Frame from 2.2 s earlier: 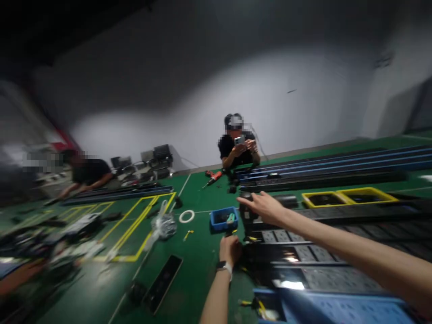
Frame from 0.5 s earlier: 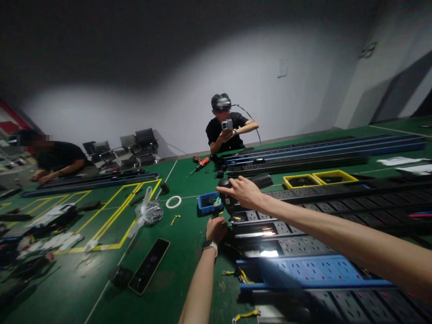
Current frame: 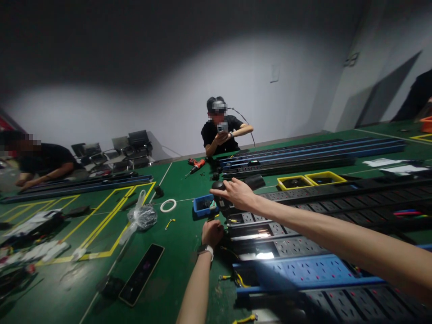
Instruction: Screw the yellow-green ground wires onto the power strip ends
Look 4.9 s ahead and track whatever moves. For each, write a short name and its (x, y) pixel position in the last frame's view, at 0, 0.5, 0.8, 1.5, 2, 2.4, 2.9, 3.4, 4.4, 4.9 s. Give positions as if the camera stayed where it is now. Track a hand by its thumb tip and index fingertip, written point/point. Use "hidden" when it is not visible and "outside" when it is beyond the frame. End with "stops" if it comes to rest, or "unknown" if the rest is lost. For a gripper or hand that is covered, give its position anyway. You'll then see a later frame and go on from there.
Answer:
left hand: (219, 226)/(220, 230) (219, 226)/(221, 229) (219, 226)/(220, 230) (219, 227)/(219, 232) (219, 226)/(219, 232) (218, 226)/(219, 232) (219, 226)/(219, 232) (218, 226)/(219, 231) (229, 221)/(222, 208) (209, 229)/(211, 231)

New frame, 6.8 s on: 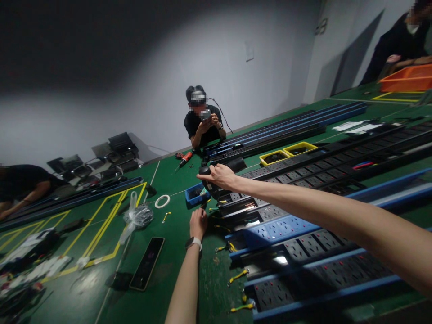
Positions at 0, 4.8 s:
black cordless drill: (209, 179) (330, 263)
right hand: (213, 176)/(197, 175) (336, 288)/(327, 300)

